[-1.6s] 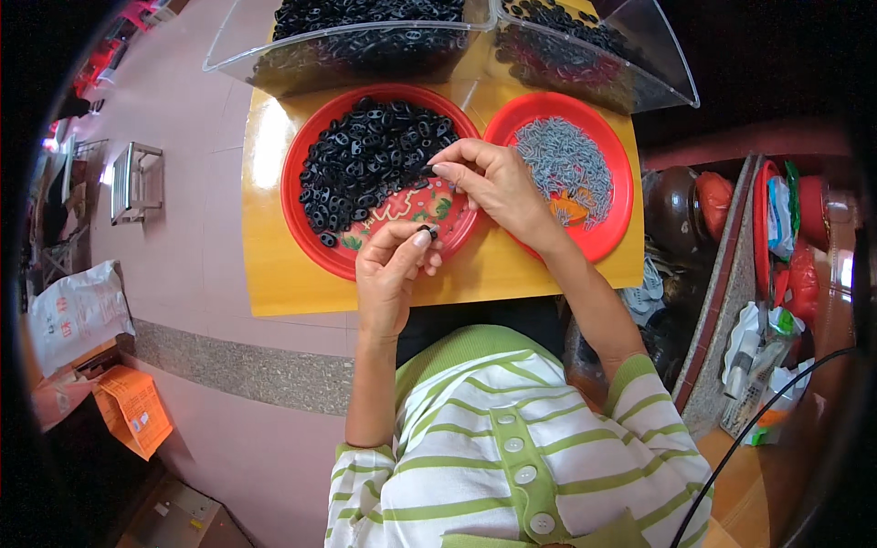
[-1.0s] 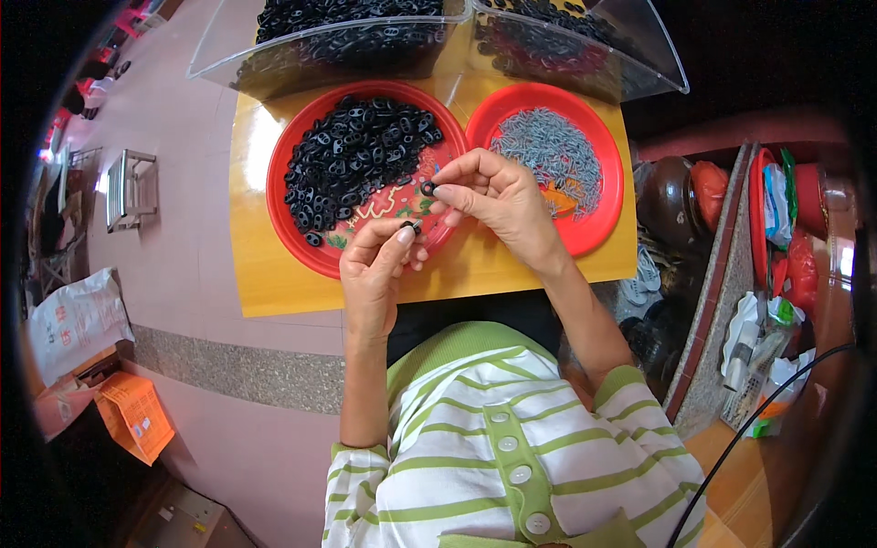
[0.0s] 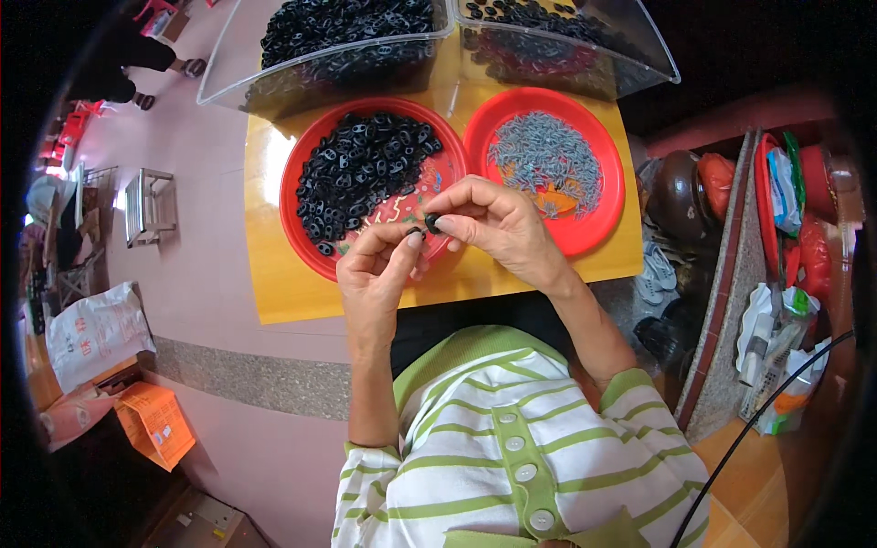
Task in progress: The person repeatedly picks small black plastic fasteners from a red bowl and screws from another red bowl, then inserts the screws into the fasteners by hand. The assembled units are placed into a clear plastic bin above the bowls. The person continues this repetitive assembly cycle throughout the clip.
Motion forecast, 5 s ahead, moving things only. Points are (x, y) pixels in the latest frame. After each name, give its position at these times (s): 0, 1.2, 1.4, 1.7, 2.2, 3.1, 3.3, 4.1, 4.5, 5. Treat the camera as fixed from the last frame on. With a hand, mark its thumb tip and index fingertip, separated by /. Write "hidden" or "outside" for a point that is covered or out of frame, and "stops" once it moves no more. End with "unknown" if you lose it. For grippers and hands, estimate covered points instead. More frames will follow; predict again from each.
small black plastic fastener insert: hidden hidden hidden hidden hidden (411, 189) (413, 187) (429, 218) (430, 221) (448, 216)
small silver screw: hidden hidden hidden hidden hidden hidden hidden (507, 176) (525, 175) (514, 191)
left hand: (414, 236)/(416, 230) (412, 229)/(419, 218) (394, 225)/(405, 217) (404, 228)/(404, 201) (420, 245)/(416, 226) (410, 197)/(406, 186) (408, 194)/(403, 186) (423, 224)/(425, 206) (423, 226)/(430, 212) (506, 207)/(502, 197)
right hand: (448, 222)/(433, 212) (439, 226)/(430, 206) (427, 233)/(426, 204) (434, 238)/(434, 211) (436, 253)/(434, 234) (545, 107)/(546, 98) (513, 194)/(514, 188) (522, 194)/(521, 183) (536, 182)/(530, 177) (528, 192)/(520, 188)

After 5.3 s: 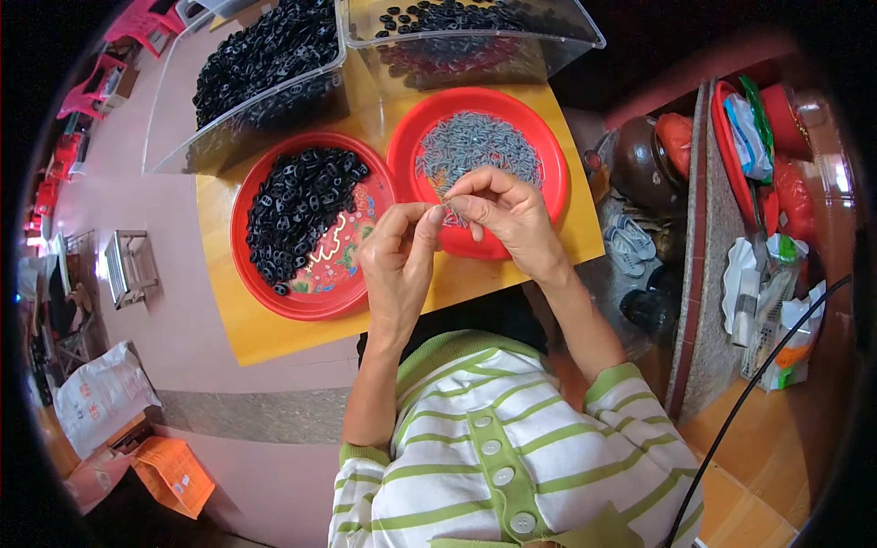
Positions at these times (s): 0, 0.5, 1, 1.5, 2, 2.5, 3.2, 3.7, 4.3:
small black plastic fastener insert: (387, 236) (403, 228) (360, 264) (356, 268) (359, 266) (355, 260) (349, 258) (347, 258) (335, 260)
small silver screw: (444, 201) (438, 211) (365, 259) (362, 264) (365, 266) (359, 261) (352, 260) hidden hidden
left hand: (435, 214)/(433, 216) (402, 233)/(400, 213) (352, 271)/(359, 258) (351, 275)/(356, 262) (353, 273)/(358, 260) (352, 266)/(359, 256) (344, 265)/(349, 255) (340, 263)/(347, 255) (330, 265)/(336, 255)
right hand: (461, 203)/(454, 198) (448, 212)/(445, 208) (377, 259)/(370, 251) (373, 262)/(367, 254) (374, 260)/(368, 254) (370, 258)/(363, 255) (358, 258)/(352, 254) (325, 206)/(320, 189) (344, 225)/(342, 213)

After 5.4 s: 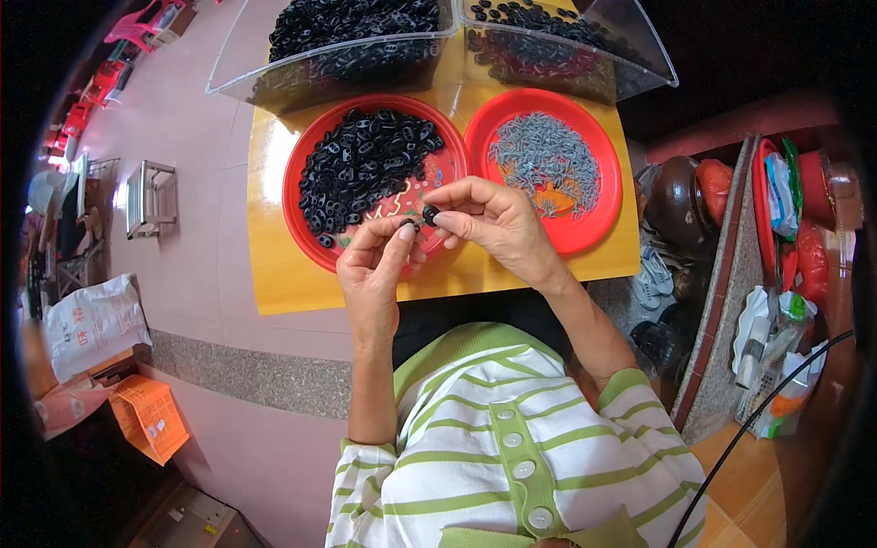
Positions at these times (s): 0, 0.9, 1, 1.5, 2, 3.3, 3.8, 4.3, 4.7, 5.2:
left hand: (405, 228)/(408, 221) (402, 227)/(405, 220) (398, 227)/(401, 220) (398, 225)/(403, 220) (404, 227)/(407, 220) (399, 223)/(407, 215) (401, 219)/(403, 199) (409, 228)/(404, 201) (417, 232)/(403, 201) (425, 229)/(404, 198)
right hand: (444, 219)/(430, 204) (441, 211)/(434, 194) (439, 214)/(430, 196) (438, 219)/(424, 198) (434, 223)/(421, 203) (427, 226)/(416, 206) (427, 228)/(423, 203) (427, 232)/(428, 206) (437, 221)/(432, 206) (443, 216)/(436, 208)

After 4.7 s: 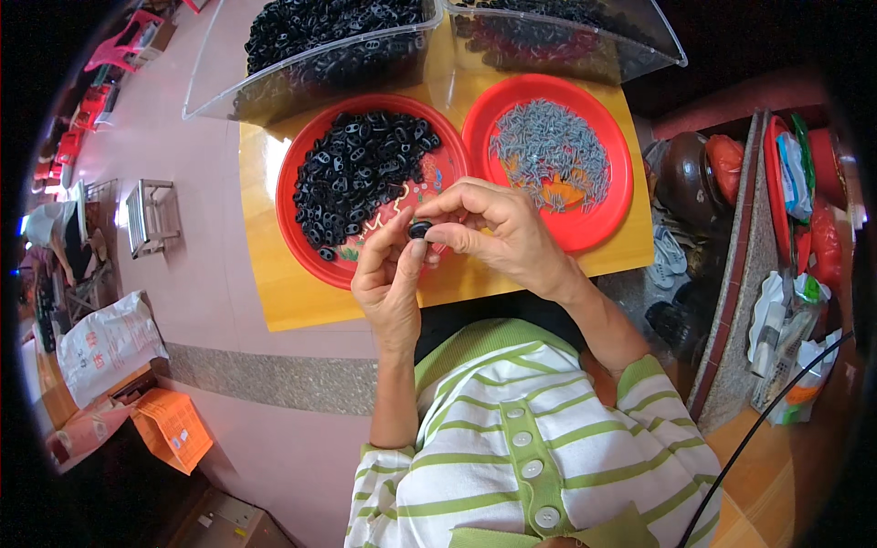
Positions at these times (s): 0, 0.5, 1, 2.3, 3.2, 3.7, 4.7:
small black plastic fastener insert: (419, 233) (426, 234) (417, 232) (425, 250) (427, 249) (420, 240) hidden
black oval plastic fastener shell: (421, 229) (425, 227) (418, 224) (426, 242) (430, 247) (422, 236) hidden
left hand: (419, 243)/(402, 211) (427, 239)/(402, 208) (419, 242)/(400, 211) (424, 260)/(406, 226) (427, 265)/(413, 244) (418, 250)/(403, 215) (419, 187)/(413, 179)
right hand: (439, 233)/(432, 216) (444, 226)/(437, 218) (436, 223)/(432, 217) (442, 259)/(436, 231) (445, 263)/(443, 236) (439, 247)/(431, 228) (530, 207)/(534, 200)

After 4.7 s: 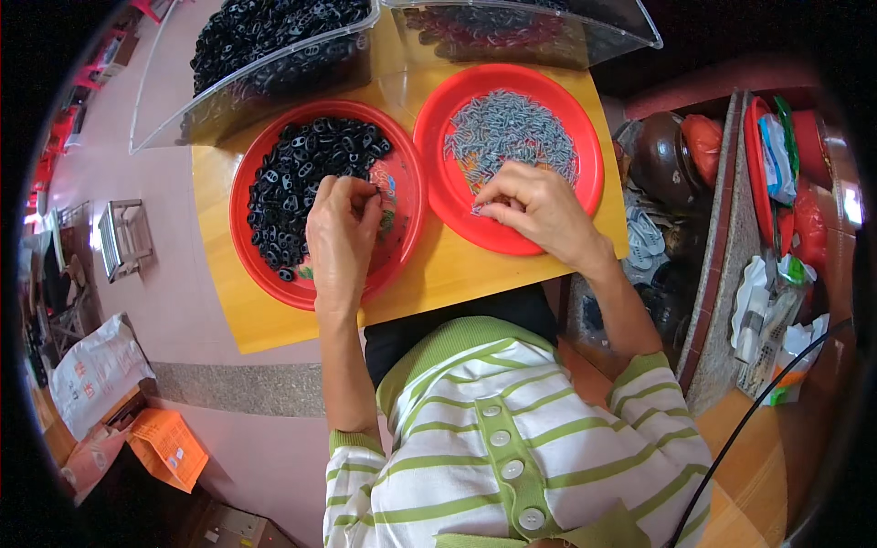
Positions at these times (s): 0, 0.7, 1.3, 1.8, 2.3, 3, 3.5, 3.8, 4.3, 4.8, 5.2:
small black plastic fastener insert: hidden hidden hidden hidden hidden hidden (397, 224) (383, 237) (348, 261) (354, 266) (356, 267)
small silver screw: hidden hidden (476, 184) (476, 185) (469, 188) (453, 202) (440, 209) (399, 233) (367, 254) (359, 267) (360, 271)
left hand: (372, 197)/(365, 189) (377, 204)/(369, 189) (383, 212)/(378, 210) (462, 209)/(462, 198) (459, 199)/(463, 194) (445, 212)/(451, 208) (389, 228)/(393, 197) (379, 244)/(376, 217) (344, 269)/(344, 251) (346, 277)/(352, 258) (349, 276)/(357, 262)
right hand: (490, 209)/(494, 202) (484, 206)/(491, 200) (490, 187)/(483, 183) (492, 184)/(484, 181) (481, 190)/(474, 186) (468, 205)/(468, 196) (452, 212)/(450, 208) (418, 229)/(417, 221) (384, 252)/(381, 244) (373, 262)/(368, 254) (375, 264)/(371, 257)

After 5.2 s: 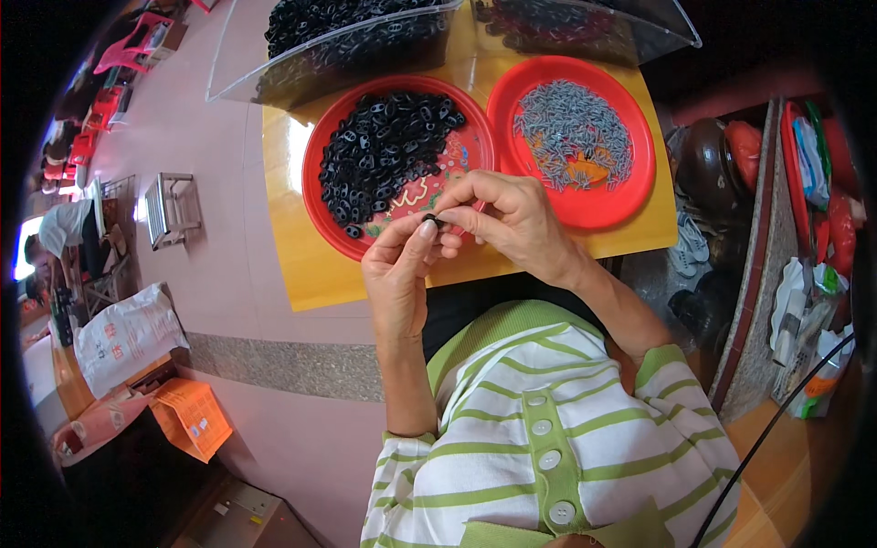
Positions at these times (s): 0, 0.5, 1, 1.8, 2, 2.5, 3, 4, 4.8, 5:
small black plastic fastener insert: (432, 219) (442, 216) (430, 219) (423, 232) (422, 232) (419, 233) (438, 222) (426, 210) stops
black oval plastic fastener shell: hidden hidden hidden (385, 194) (388, 194) (433, 194) (449, 182) (451, 185) (448, 199) (449, 198)
left hand: (424, 227)/(432, 216) (438, 222)/(445, 214) (428, 225)/(435, 216) (419, 235)/(425, 230) (418, 237)/(424, 229) (414, 238)/(419, 229) (431, 226)/(436, 217) (423, 213)/(428, 202) (429, 218)/(432, 209) (432, 218)/(432, 209)
right hand: (454, 213)/(450, 208) (461, 216)/(452, 212) (446, 215)/(442, 214) (396, 193)/(390, 182) (398, 196)/(395, 185) (443, 200)/(433, 186) (465, 188)/(460, 181) (462, 186)/(453, 171) (462, 202)/(446, 185) (463, 201)/(447, 185)

